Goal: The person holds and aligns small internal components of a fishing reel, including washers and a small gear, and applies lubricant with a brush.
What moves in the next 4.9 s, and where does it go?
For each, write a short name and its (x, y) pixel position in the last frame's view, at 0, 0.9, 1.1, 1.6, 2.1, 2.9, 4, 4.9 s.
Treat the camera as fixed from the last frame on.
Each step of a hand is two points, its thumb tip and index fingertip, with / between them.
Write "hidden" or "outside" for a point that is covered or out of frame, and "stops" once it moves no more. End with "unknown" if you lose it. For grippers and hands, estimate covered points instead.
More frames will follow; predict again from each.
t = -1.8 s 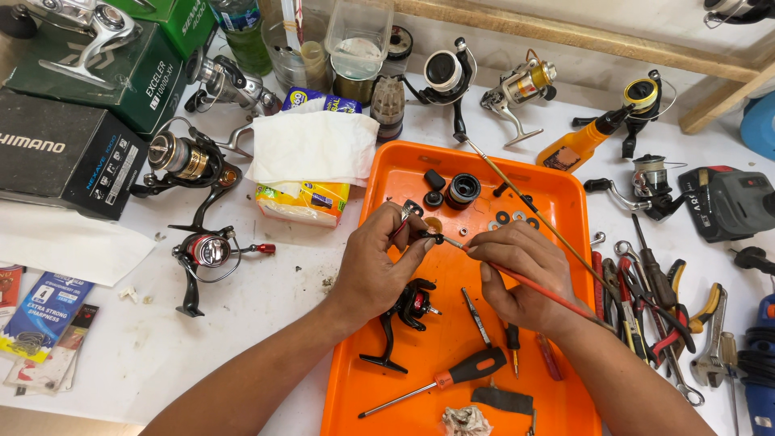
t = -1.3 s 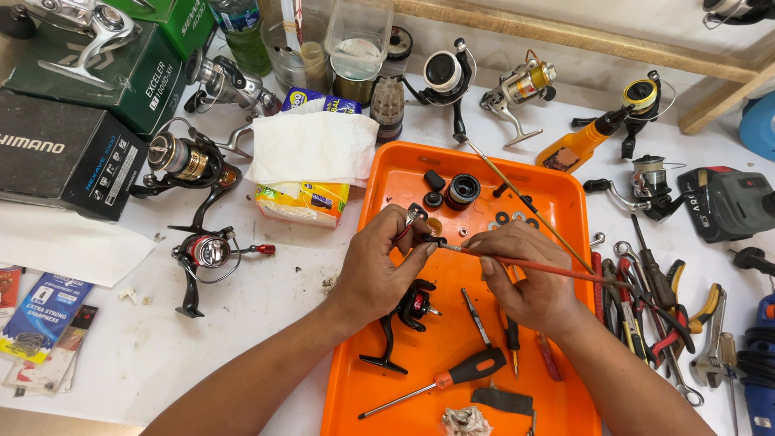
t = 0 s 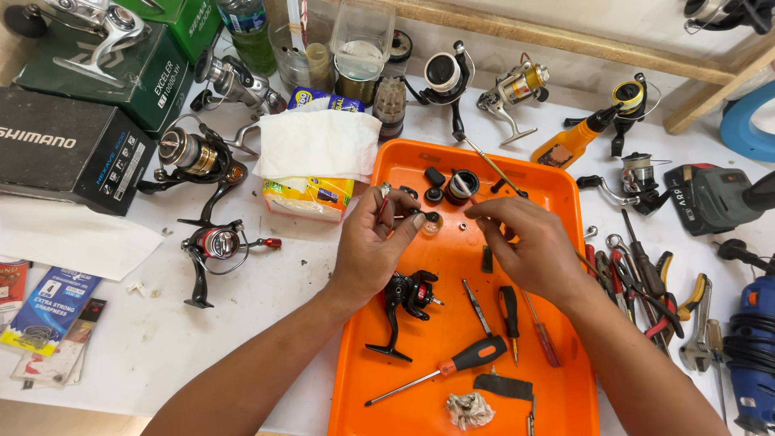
thin red-handled brush: (513, 225) (469, 246) stops
red bail wire with silver roller end: (381, 208) (387, 210) (389, 210) (396, 216) (421, 224) (394, 235) (394, 243) (391, 241)
small black bail arm: (426, 216) (431, 219) (434, 223) (445, 239) (479, 217) (470, 259) (465, 264) (464, 267)
left hand: (420, 214)/(391, 226) (424, 220)/(396, 230) (426, 223)/(394, 232) (439, 236)/(403, 236) (432, 242)/(423, 265) (454, 269)/(434, 281) (452, 274)/(433, 281) (429, 278)/(431, 280)
right hand: (483, 218)/(466, 210) (473, 252)/(466, 227) (463, 242)/(465, 219) (444, 238)/(444, 220) (476, 234)/(476, 222) (481, 256)/(469, 265) (473, 265)/(468, 267) (469, 270)/(468, 274)

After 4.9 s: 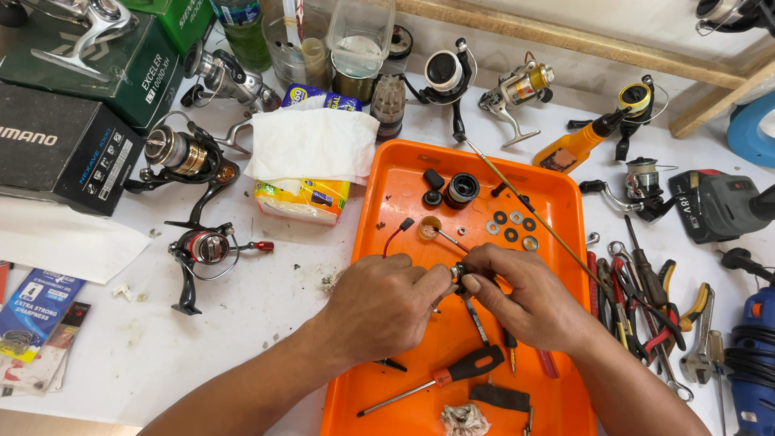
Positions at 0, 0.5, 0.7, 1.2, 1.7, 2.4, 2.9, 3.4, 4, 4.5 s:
red bail wire with silver roller end: (387, 247) (407, 260) (417, 262) (405, 258) (390, 253) (384, 260) (384, 265) (384, 265) (403, 251) (406, 271)
small black bail arm: (463, 276) (461, 286) (461, 286) (461, 287) (456, 284) (449, 279) (447, 277) (452, 277) (468, 304) (462, 324)
left hand: (427, 287)/(429, 289) (450, 298)/(426, 309) (453, 295)/(428, 315) (450, 300)/(425, 308) (438, 295)/(424, 298) (409, 302)/(421, 299) (414, 290)/(417, 296) (420, 286)/(420, 298) (440, 320)/(428, 313) (439, 338)/(425, 333)
right hand: (468, 280)/(467, 282) (467, 290)/(469, 289) (468, 289)/(470, 288) (467, 294)/(473, 295) (460, 288)/(460, 282) (452, 285)/(454, 279) (454, 284)/(454, 280) (460, 283)/(459, 281) (469, 311)/(469, 300) (470, 327)/(470, 314)

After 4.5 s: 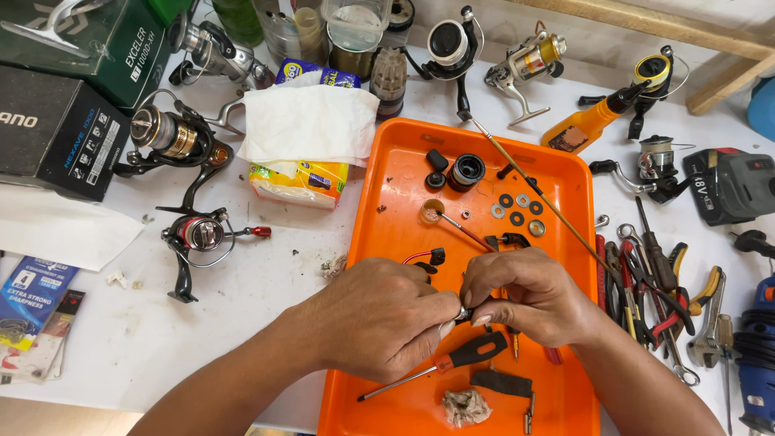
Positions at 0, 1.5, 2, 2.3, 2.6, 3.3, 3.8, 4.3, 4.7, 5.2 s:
red bail wire with silver roller end: (408, 258) (412, 265) (411, 265) (412, 264) (415, 264) (411, 265) (411, 256) (413, 252) (431, 275) (425, 272)
left hand: (442, 328)/(428, 322) (446, 334)/(424, 331) (444, 333)/(426, 329) (445, 331)/(426, 328) (444, 328)/(426, 328) (444, 329)/(423, 332) (446, 325)/(433, 325) (448, 322)/(440, 322) (460, 328)/(422, 330) (454, 325)/(422, 328)

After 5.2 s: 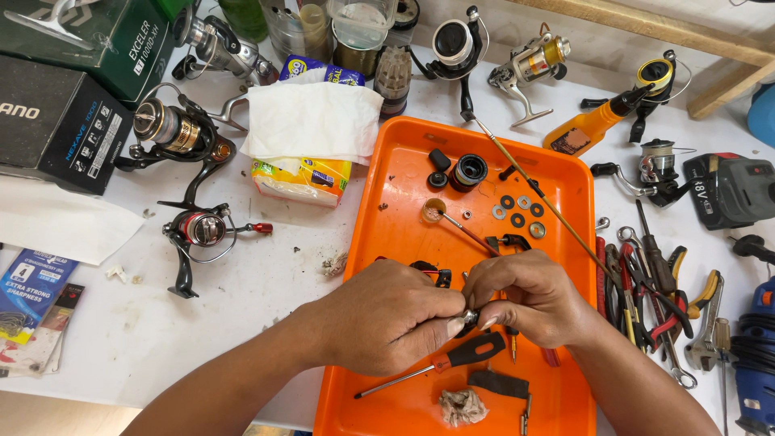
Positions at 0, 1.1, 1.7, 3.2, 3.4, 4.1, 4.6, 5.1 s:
red bail wire with silver roller end: (429, 271) (407, 241) (444, 244) (462, 241) (465, 241) (463, 249) (461, 247) (467, 268)
small black bail arm: (471, 321) (474, 276) (474, 288) (481, 279) (481, 280) (503, 271) stops
left hand: (457, 325)/(424, 327) (454, 293)/(434, 298) (449, 281)/(429, 303) (461, 280)/(453, 292) (462, 279)/(451, 290) (451, 254)/(466, 257) (449, 249)/(462, 258) (453, 261)/(466, 265)
right hand: (481, 318)/(481, 305) (474, 291)/(476, 267) (485, 287)/(475, 265) (492, 276)/(476, 256) (491, 275)/(477, 259) (518, 271)/(507, 251) stops

